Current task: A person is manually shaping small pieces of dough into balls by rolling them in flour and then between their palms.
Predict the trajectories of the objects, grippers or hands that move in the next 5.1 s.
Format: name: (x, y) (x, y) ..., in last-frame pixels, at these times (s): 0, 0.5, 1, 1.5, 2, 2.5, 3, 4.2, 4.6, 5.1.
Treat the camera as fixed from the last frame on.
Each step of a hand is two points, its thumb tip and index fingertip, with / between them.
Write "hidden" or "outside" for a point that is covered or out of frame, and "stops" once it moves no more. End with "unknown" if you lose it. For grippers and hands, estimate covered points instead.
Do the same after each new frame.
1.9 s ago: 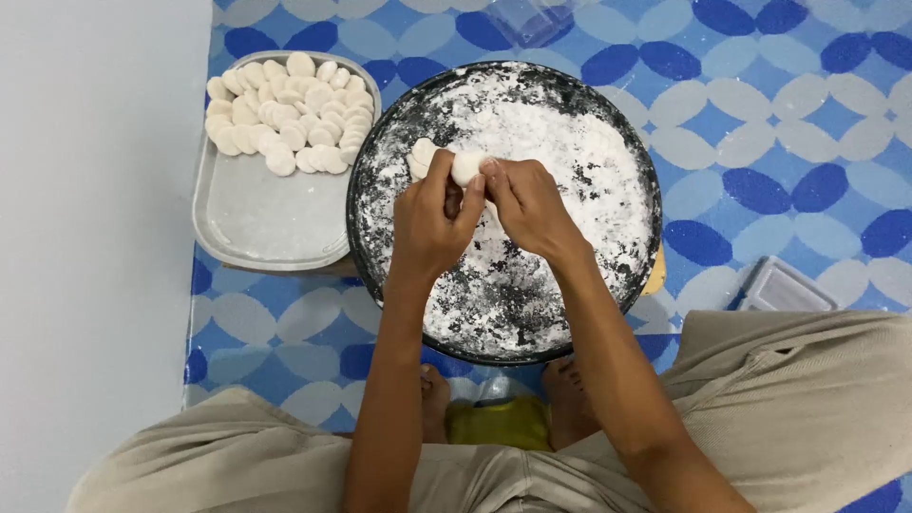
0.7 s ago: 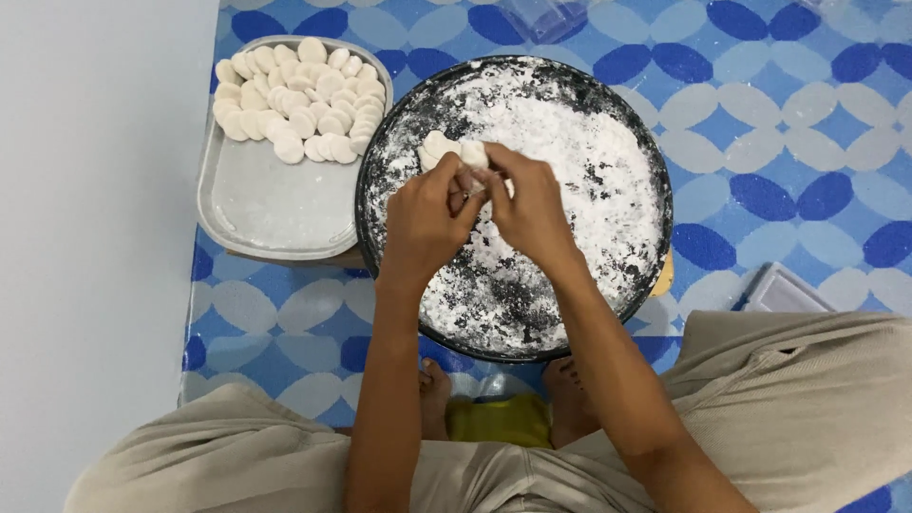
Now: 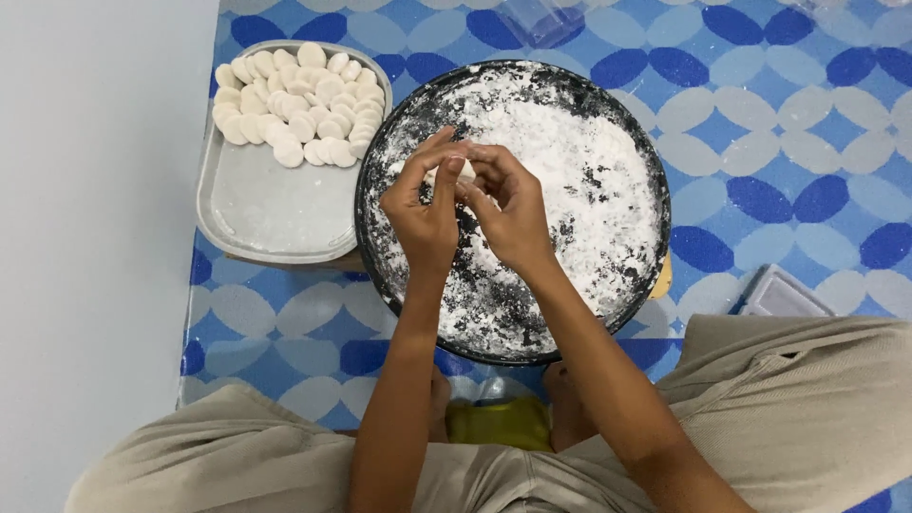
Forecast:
small round white dough piece: (462, 171) (475, 154) (500, 195) (503, 202) (505, 189) (520, 197) (504, 199) (507, 205) (512, 193) (502, 196)
left hand: (457, 156)/(467, 152) (472, 165)/(462, 128) (507, 196)/(504, 176) (508, 184)/(490, 232) (516, 191)/(490, 222) (532, 204)/(485, 233) (513, 194)/(472, 233) (522, 205)/(501, 236) (521, 188)/(527, 188) (518, 210)/(509, 218)
right hand: (460, 187)/(458, 147) (483, 160)/(472, 157) (451, 204)/(475, 108) (450, 206)/(454, 130) (461, 184)/(460, 131) (485, 204)/(480, 166) (459, 202)/(461, 151) (449, 210)/(463, 134) (465, 186)/(531, 84) (456, 198)/(467, 139)

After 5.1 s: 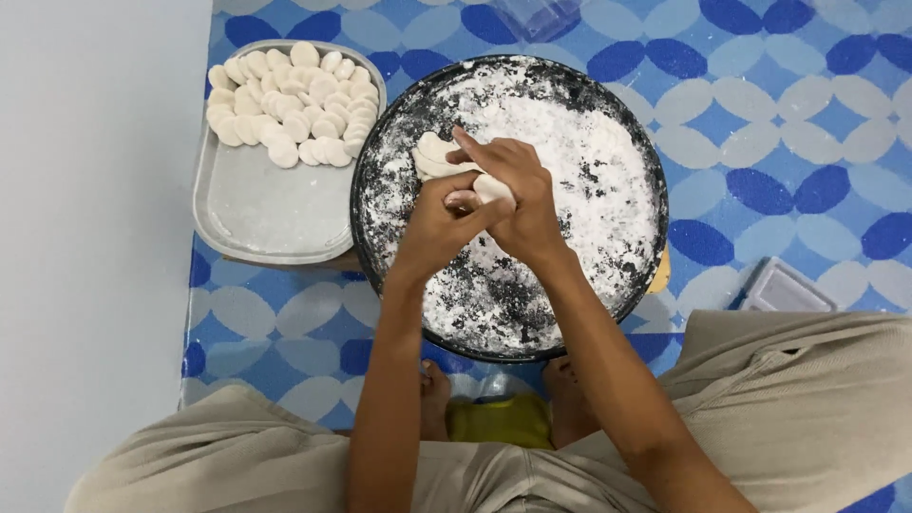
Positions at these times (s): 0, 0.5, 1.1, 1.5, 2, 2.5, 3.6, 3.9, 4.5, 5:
left hand: (510, 206)/(501, 215) (499, 205)/(486, 227) (489, 184)/(488, 206) (496, 186)/(484, 223) (514, 198)/(483, 229) (528, 213)/(487, 229) (512, 196)/(514, 215) (500, 198)/(510, 217) (500, 191)/(474, 232) (472, 189)/(480, 230)
right hand: (448, 195)/(458, 135) (447, 198)/(455, 135) (441, 204)/(451, 136) (445, 194)/(457, 137) (451, 198)/(458, 145) (451, 201)/(464, 148) (448, 210)/(445, 152) (451, 201)/(448, 154) (446, 208)/(451, 155) (450, 197)/(452, 137)

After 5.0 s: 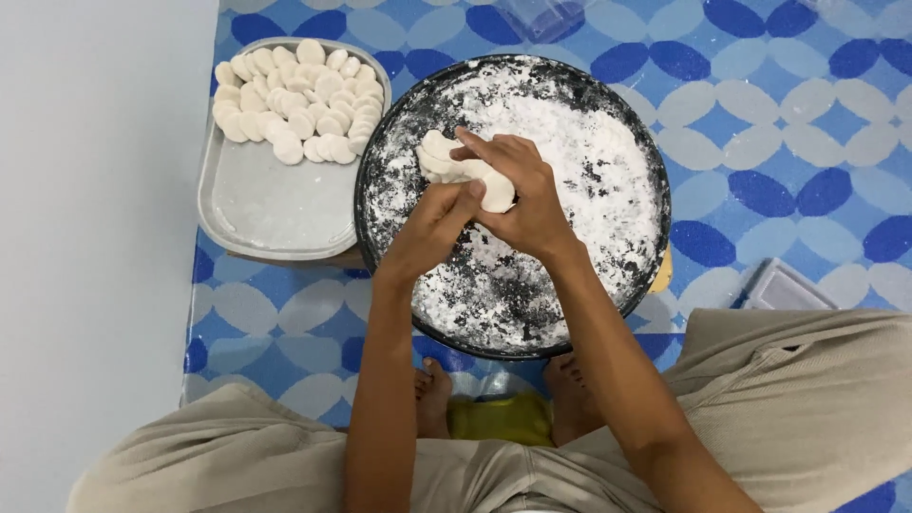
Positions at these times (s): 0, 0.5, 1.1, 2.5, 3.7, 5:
left hand: (477, 187)/(484, 227) (489, 177)/(503, 202) (494, 199)/(506, 204) (504, 200)/(499, 229) (513, 201)/(514, 199) (505, 182)/(496, 223)
right hand: (454, 195)/(457, 135) (458, 182)/(464, 136) (448, 204)/(456, 144) (451, 196)/(466, 122) (451, 201)/(464, 126) (452, 187)/(472, 118)

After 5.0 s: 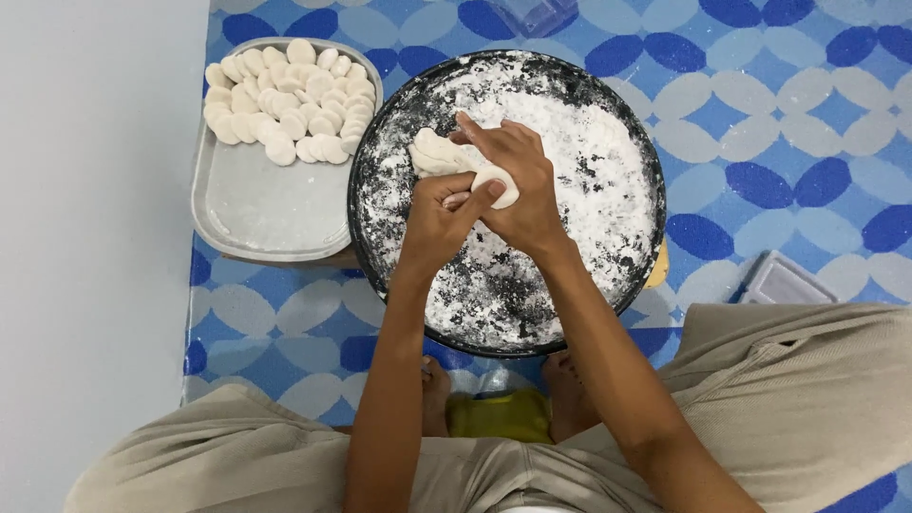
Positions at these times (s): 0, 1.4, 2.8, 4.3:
left hand: (495, 181)/(487, 222) (512, 198)/(507, 203) (501, 189)/(501, 187) (481, 191)/(495, 205)

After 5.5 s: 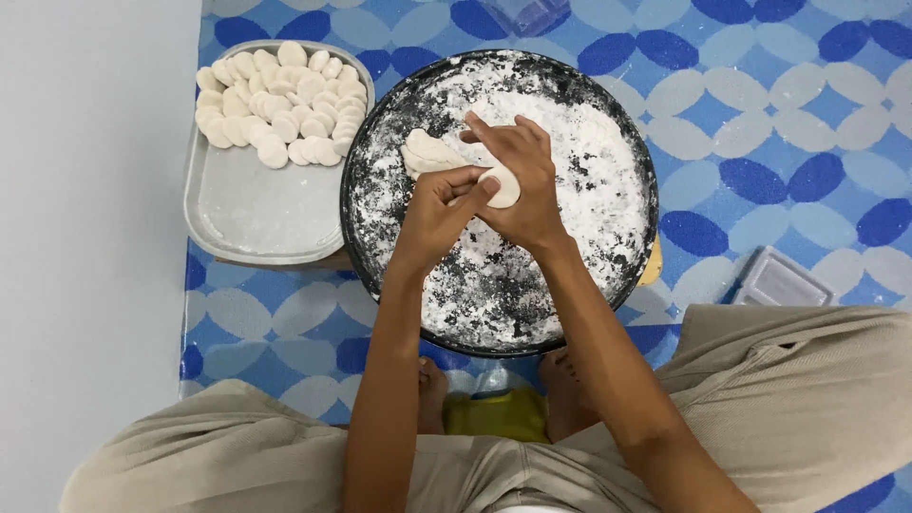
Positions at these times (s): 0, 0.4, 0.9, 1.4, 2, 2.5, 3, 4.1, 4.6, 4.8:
small round white dough piece: (499, 187) (494, 193) (492, 193) (476, 189) (491, 169) (524, 193) stops
left hand: (488, 184)/(500, 183) (496, 209)/(504, 186) (480, 187)/(492, 210) (481, 188)/(482, 181) (483, 179)/(471, 151) (507, 207)/(513, 183) (536, 245)/(520, 199) (553, 257)/(532, 200) stops
right hand: (457, 178)/(467, 116) (446, 199)/(463, 131) (444, 191)/(463, 121) (440, 204)/(482, 99) (506, 171)/(501, 159) (559, 197)/(552, 175) (536, 214)/(533, 204) (546, 227)/(549, 178) (539, 219)/(542, 169) (542, 212)/(542, 165)

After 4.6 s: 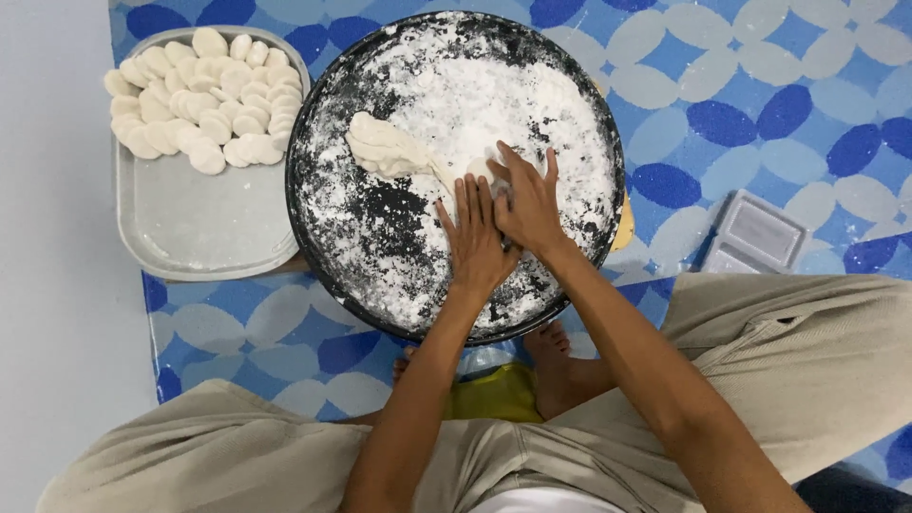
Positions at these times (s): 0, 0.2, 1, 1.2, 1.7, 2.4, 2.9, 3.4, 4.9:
small round white dough piece: (480, 172) (480, 173) (475, 171) (468, 178) (437, 152) (408, 165) (412, 167) (418, 162) (426, 174)
left hand: (521, 238)/(486, 179) (521, 238)/(486, 181) (467, 191)/(455, 162) (462, 188)/(461, 174) (425, 157)/(425, 143) (393, 161)/(407, 160) (411, 159)/(415, 158) (420, 154)/(422, 137) (422, 160)/(429, 158)
right hand: (500, 196)/(496, 143) (502, 189)/(496, 138) (482, 178)/(483, 158) (484, 187)/(476, 173) (442, 168)/(447, 124) (423, 165)/(408, 142) (420, 168)/(423, 150) (426, 159)/(424, 144) (411, 196)/(408, 138)

